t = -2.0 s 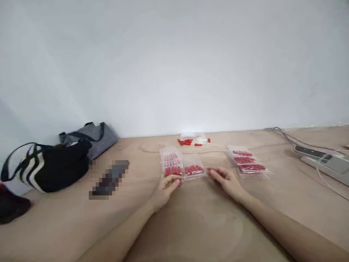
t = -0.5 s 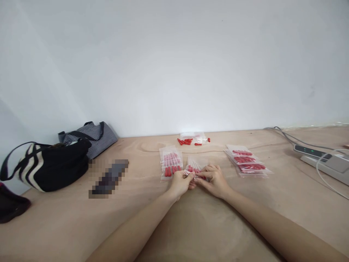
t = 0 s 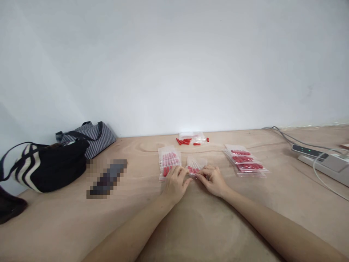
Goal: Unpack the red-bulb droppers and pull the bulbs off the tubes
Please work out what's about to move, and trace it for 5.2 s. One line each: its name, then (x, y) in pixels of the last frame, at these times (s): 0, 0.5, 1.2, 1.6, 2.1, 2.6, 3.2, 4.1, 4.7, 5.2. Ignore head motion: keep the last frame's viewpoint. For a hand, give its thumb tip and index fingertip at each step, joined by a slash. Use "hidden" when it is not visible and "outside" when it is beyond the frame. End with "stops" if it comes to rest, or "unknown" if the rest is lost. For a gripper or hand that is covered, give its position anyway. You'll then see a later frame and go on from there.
clear zip bag of droppers: (195, 167) (195, 168) (194, 167) (195, 166) (194, 166) (194, 167) (195, 170) (196, 175) (197, 176) (203, 176)
left hand: (191, 179)/(190, 174) (189, 179)/(193, 181) (191, 178)/(193, 180) (190, 176)/(192, 179) (190, 177)/(191, 181) (189, 178)/(189, 180) (187, 176)/(188, 178) (186, 178)/(189, 172) (191, 181)/(185, 176) (196, 186)/(200, 183)
right hand: (197, 174)/(196, 179) (196, 176)/(196, 181) (196, 176)/(196, 178) (194, 177)/(193, 179) (194, 175)/(195, 178) (198, 172)/(195, 172) (200, 171)/(196, 166) (199, 186)/(198, 167) (201, 179)/(197, 168) (202, 173)/(204, 173)

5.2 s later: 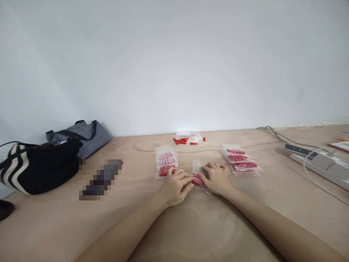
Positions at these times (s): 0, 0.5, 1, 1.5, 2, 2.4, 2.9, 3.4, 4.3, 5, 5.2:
clear zip bag of droppers: (199, 175) (202, 179) (204, 182) (189, 178) (187, 180) (186, 181) (189, 181) (188, 182) (182, 179) stops
bunch of red-bulb droppers: hidden hidden hidden hidden hidden hidden (198, 179) (201, 180) (213, 172) (203, 160) (203, 165)
left hand: (193, 185)/(197, 182) (199, 198)/(200, 186) (194, 188)/(199, 185) (181, 189)/(181, 186) (181, 190)/(181, 187) (181, 190)/(180, 187) (178, 189)/(177, 187) (178, 189)/(178, 187) (172, 187)/(175, 185) stops
right hand: (199, 172)/(201, 172) (203, 172)/(197, 170) (221, 192)/(224, 193) (200, 177)/(199, 177) (200, 189)/(200, 179) (200, 193)/(201, 184) (203, 185)/(204, 183) (200, 188)/(198, 182) (216, 175)/(218, 178) (204, 160)/(205, 162) (207, 166)/(207, 166)

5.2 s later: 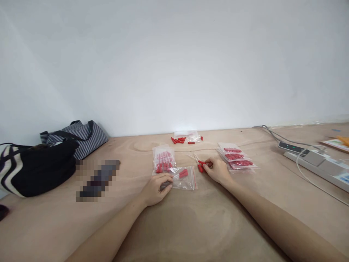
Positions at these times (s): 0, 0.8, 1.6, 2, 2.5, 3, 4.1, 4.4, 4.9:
clear zip bag of droppers: (180, 178) (180, 179) (181, 182) (182, 182) (182, 183) (181, 179) (180, 186) (178, 185) (142, 162)
pair of red-bulb droppers: (179, 175) (179, 175) (179, 175) (179, 175) (187, 183) (213, 158) (209, 162) (209, 163) (206, 165)
left hand: (170, 185)/(173, 184) (170, 186)/(174, 185) (173, 186)/(179, 183) (174, 187)/(180, 184) (174, 186)/(180, 183) (173, 186)/(179, 182) (169, 178)/(167, 174) (167, 175)/(166, 172) (146, 154)/(144, 152)
right hand: (205, 165)/(204, 165) (205, 165)/(207, 167) (195, 182)/(191, 181) (191, 183)/(190, 177) (189, 188)/(193, 185) (218, 159)/(215, 157) (214, 160)/(212, 155) (214, 159)/(212, 157) (207, 163)/(208, 168)

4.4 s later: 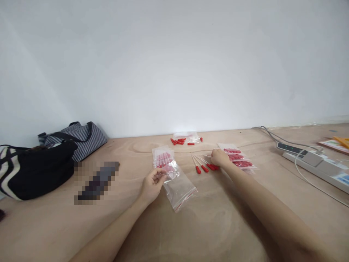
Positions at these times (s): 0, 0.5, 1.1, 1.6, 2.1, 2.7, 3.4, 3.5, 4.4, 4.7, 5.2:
clear zip bag of droppers: (178, 187) (142, 163) stops
clear zip bag of droppers: (163, 161) (163, 161) (163, 161) (168, 167) (173, 173) (170, 190) (171, 190) (171, 190) (171, 189) (173, 192) (178, 193)
pair of red-bulb droppers: (209, 164) (206, 167) (207, 167) (204, 169) (200, 169) stops
left hand: (167, 177)/(166, 173) (146, 155)/(144, 153) (150, 163)/(152, 159) (162, 168)/(159, 166) (165, 181)/(175, 175) (170, 198)/(174, 193) (186, 203)/(186, 179) (186, 203)/(185, 180) (186, 203)/(186, 180) (189, 205)/(188, 181) (189, 184)/(193, 186)
right hand: (214, 160)/(212, 158) (206, 164)/(208, 169) (203, 161)/(206, 164) (203, 166)/(204, 168) (207, 167)/(207, 168) (203, 171)/(203, 174) (194, 190)/(189, 188) (194, 191)/(188, 188) (194, 190)/(188, 188) (193, 188)/(188, 189) (195, 187)/(193, 190)

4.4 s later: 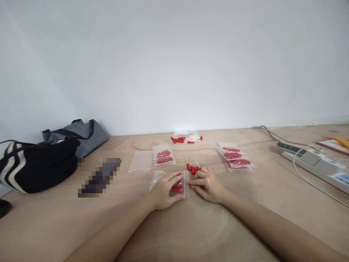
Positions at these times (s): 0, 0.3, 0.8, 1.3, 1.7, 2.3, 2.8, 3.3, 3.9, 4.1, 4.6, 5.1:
clear zip bag of droppers: (170, 183) (172, 186) (175, 187) (175, 190) (178, 191) stops
pair of red-bulb droppers: hidden hidden hidden hidden hidden hidden (189, 190) (197, 181) (211, 159) (208, 164) (205, 166) (204, 165)
left hand: (185, 198)/(185, 177) (187, 201)/(188, 178) (188, 180)/(191, 183) (185, 177)/(186, 183) (182, 203)/(184, 178) (182, 198)/(186, 178) (181, 199)/(187, 180) (180, 199)/(186, 180) (180, 198)/(185, 181) (180, 198)/(185, 180) (180, 198)/(186, 181) (180, 198)/(184, 178)
right hand: (193, 186)/(187, 185) (192, 185)/(187, 185) (194, 184)/(192, 187) (196, 183)/(197, 190) (195, 187)/(199, 193) (190, 199)/(190, 192) (193, 198)/(193, 190) (201, 185)/(198, 179) (211, 159)/(213, 160) (207, 165)/(208, 165) (205, 167)/(203, 169) (193, 186)/(190, 182)

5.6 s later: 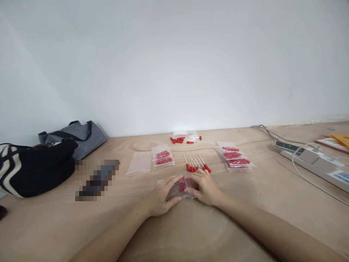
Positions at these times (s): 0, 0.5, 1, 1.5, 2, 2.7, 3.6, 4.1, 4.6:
clear zip bag of droppers: (177, 189) (178, 191) (177, 191) (175, 190) (175, 188) (167, 187) (133, 166) stops
bunch of red-bulb droppers: (180, 188) (182, 192) (186, 192) (204, 177) (215, 158) (211, 164) stops
left hand: (180, 198)/(184, 177) (179, 199)/(183, 178) (179, 199)/(183, 179) (175, 196)/(180, 178) (171, 185)/(174, 176) (162, 181)/(158, 183) (152, 164)/(152, 161) (161, 159)/(161, 161) (157, 152)/(160, 154)
right hand: (185, 190)/(185, 183) (183, 200)/(187, 188) (185, 199)/(181, 190) (209, 182)/(203, 174) (215, 160)/(214, 156) (211, 162)/(213, 164) (208, 166)/(211, 169) (209, 163)/(213, 163) (212, 163)/(214, 162)

